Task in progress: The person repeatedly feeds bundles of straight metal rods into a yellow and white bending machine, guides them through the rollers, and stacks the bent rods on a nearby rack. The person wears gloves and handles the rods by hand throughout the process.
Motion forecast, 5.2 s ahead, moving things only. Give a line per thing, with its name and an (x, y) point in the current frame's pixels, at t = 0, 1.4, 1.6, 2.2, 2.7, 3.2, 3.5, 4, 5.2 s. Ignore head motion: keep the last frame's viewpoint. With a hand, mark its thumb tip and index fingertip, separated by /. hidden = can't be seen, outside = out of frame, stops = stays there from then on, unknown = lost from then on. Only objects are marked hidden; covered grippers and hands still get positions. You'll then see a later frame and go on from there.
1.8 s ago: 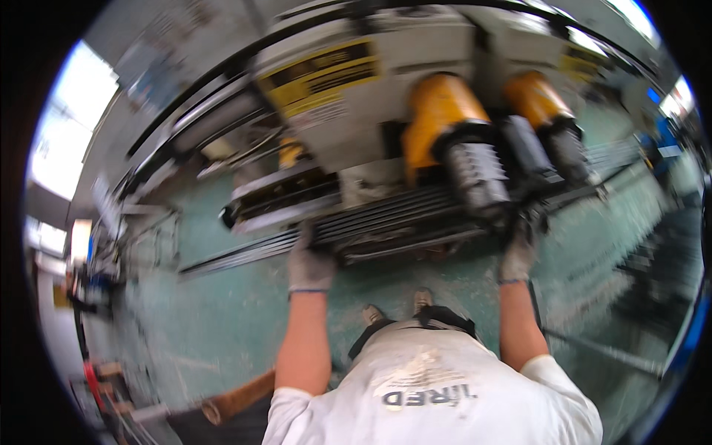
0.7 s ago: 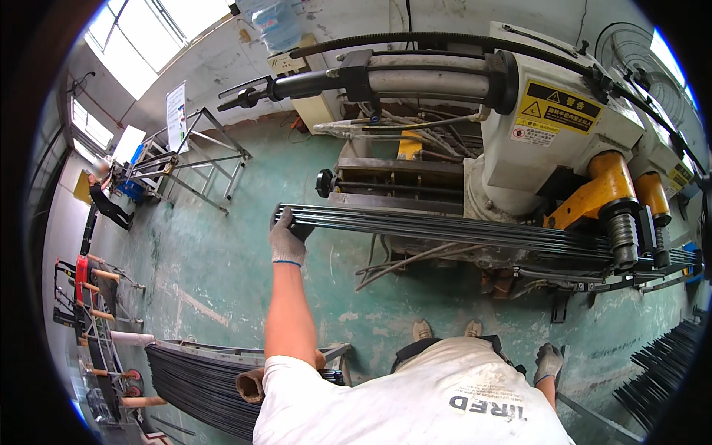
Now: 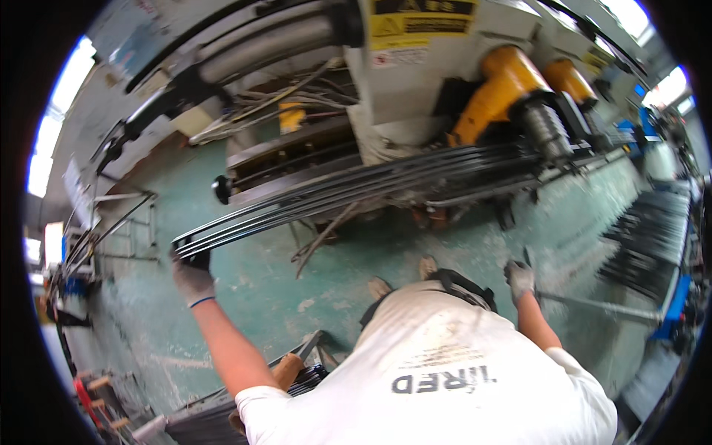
bundle of dark metal rods: (412, 172) (491, 148) (491, 148) (491, 148) (552, 137) (568, 139) (589, 142) (565, 107) (562, 104)
left hand: (170, 251)/(178, 238) (263, 275)/(277, 265) (353, 255)/(350, 249) (364, 248)/(363, 240) (266, 218)/(284, 195) (231, 60)/(249, 56) outside (588, 3)/outside outside
right hand: (509, 260)/(506, 264) (490, 231)/(491, 238) (498, 223)/(498, 226) (515, 240)/(513, 243) (564, 157)/(555, 151) (562, 134)/(551, 129) (562, 123)/(556, 116) (567, 123)/(560, 117) (557, 123)/(554, 118)

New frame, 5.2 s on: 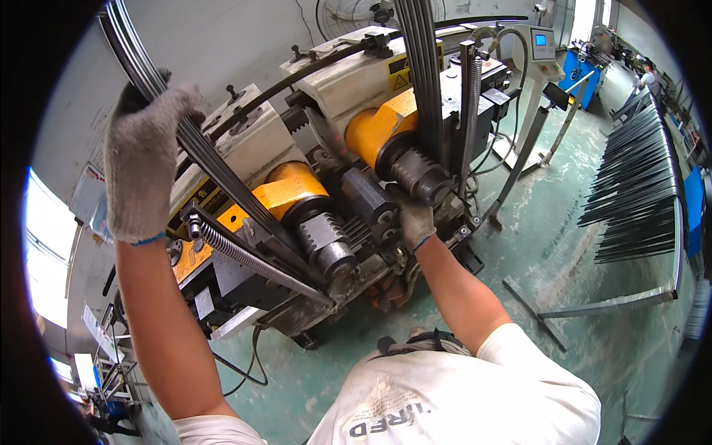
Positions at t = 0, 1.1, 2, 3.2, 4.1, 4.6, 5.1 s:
bundle of dark metal rods: (278, 234) (358, 230) (356, 228) hidden hidden hidden hidden
left hand: (187, 105)/(181, 96) (197, 173)/(195, 148) (195, 187)/(202, 159) unknown
right hand: (391, 190)/(392, 182) (393, 203)/(391, 197) (392, 205)/(391, 195) outside unknown

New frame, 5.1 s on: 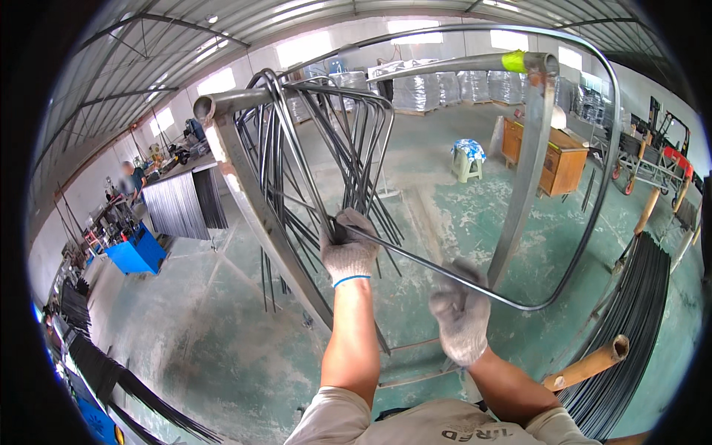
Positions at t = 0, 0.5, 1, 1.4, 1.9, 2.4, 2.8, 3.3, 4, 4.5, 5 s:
bundle of dark metal rods: (306, 172) (308, 168) (342, 187) (438, 197) hidden hidden hidden hidden hidden hidden hidden
bundle of dark metal rods: hidden hidden hidden hidden hidden hidden (625, 370) (631, 383) outside hidden hidden
left hand: (324, 226)/(335, 212) (336, 237)/(358, 228) (403, 298)/(418, 304) (491, 291)/(496, 286) (588, 363)/(593, 358) (623, 361)/(628, 357) (605, 400)/(610, 397) (598, 407)/(593, 409) outside unknown
right hand: (440, 288)/(455, 267) (366, 44)/(375, 45) (366, 150)/(378, 142) (472, 353)/(476, 346) (569, 429)/(578, 436) (577, 422)/(580, 425) (580, 423)/(579, 425) (587, 437)/outside outside unknown

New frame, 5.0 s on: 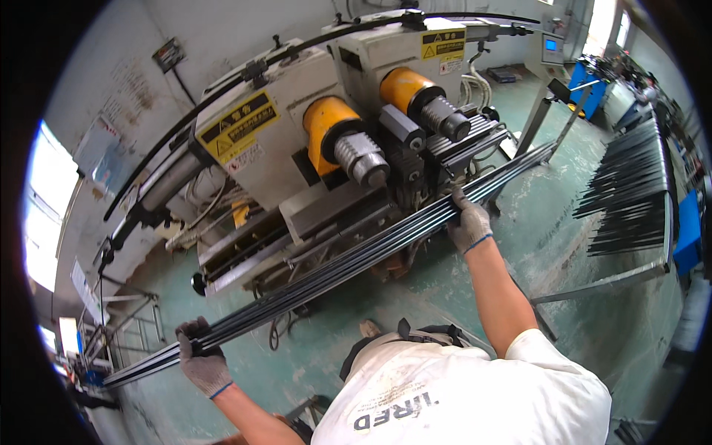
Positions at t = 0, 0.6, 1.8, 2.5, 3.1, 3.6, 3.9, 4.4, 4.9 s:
bundle of dark metal rods: (350, 264) (355, 216) (339, 196) (305, 177) (222, 239) (186, 264) (176, 269) (191, 264) (198, 261)
left hand: (180, 335)/(182, 325) (239, 268)/(240, 259) (210, 269)/(215, 261) (220, 281)/(224, 273) (173, 311)/(175, 303) (159, 331)/(160, 329) (157, 328)/(162, 320) (161, 321)/(165, 317) (161, 319)/(162, 315)
right hand: (459, 187)/(453, 190) (429, 148)/(419, 150) (423, 151)/(414, 155) (442, 230)/(438, 236) (438, 261)/(438, 267) (423, 279)/(424, 286) (415, 273)/(416, 280) (422, 278)/(424, 286) (429, 286)/(430, 293)

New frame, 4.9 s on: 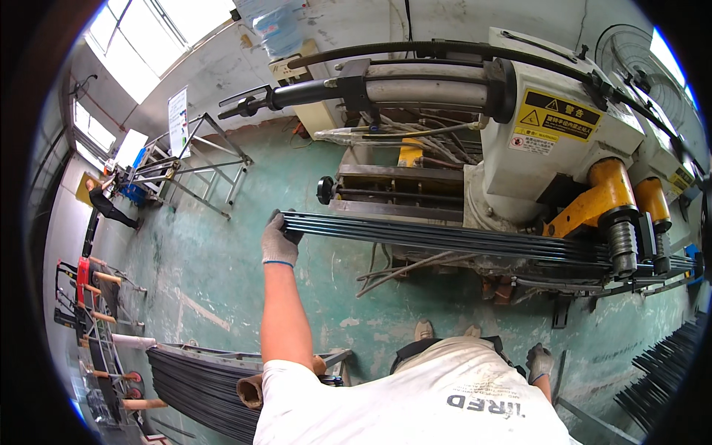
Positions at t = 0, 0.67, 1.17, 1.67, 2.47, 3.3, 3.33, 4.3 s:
bundle of dark metal rods: (484, 241) (565, 247) (570, 248) (570, 248) (564, 240) (648, 263) stops
left hand: (276, 214)/(279, 209) (260, 222)/(273, 215) (385, 291)/(393, 280) (429, 266)/(433, 264) (440, 241)/(454, 232) (669, 142)/(643, 118) (679, 147)/(651, 119) (691, 158)/(689, 151)
right hand: (538, 342)/(534, 348) (531, 339)/(526, 348) (545, 318)/(543, 325) (548, 326)/(544, 332) (596, 292)/(592, 290) (637, 263)/(627, 257) (638, 261)/(627, 256) (635, 244)/(629, 239)

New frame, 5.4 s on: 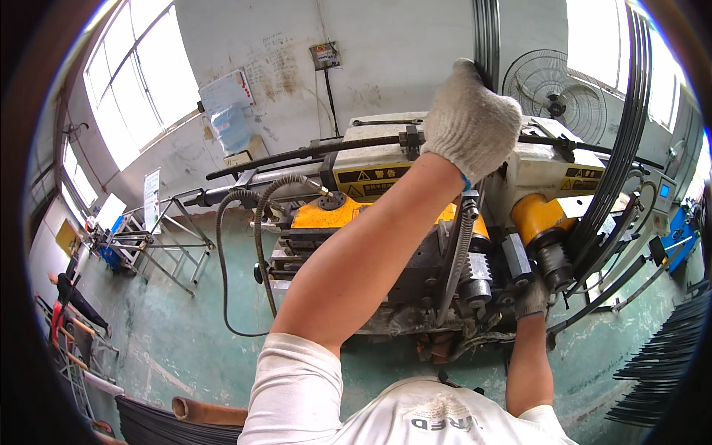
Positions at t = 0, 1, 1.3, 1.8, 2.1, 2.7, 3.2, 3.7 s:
bundle of dark metal rods: (501, 298) (491, 300) (492, 302) (511, 309) (434, 376) outside hidden hidden
left hand: (495, 109)/(484, 105) (480, 142)/(471, 137) (477, 147)/(467, 143) (451, 179)/(448, 177) outside/(260, 438) unknown
right hand: (534, 266)/(529, 259) (518, 282)/(518, 273) (516, 279)/(516, 275) (531, 284)/(523, 282) (487, 338)/(495, 321) outside unknown

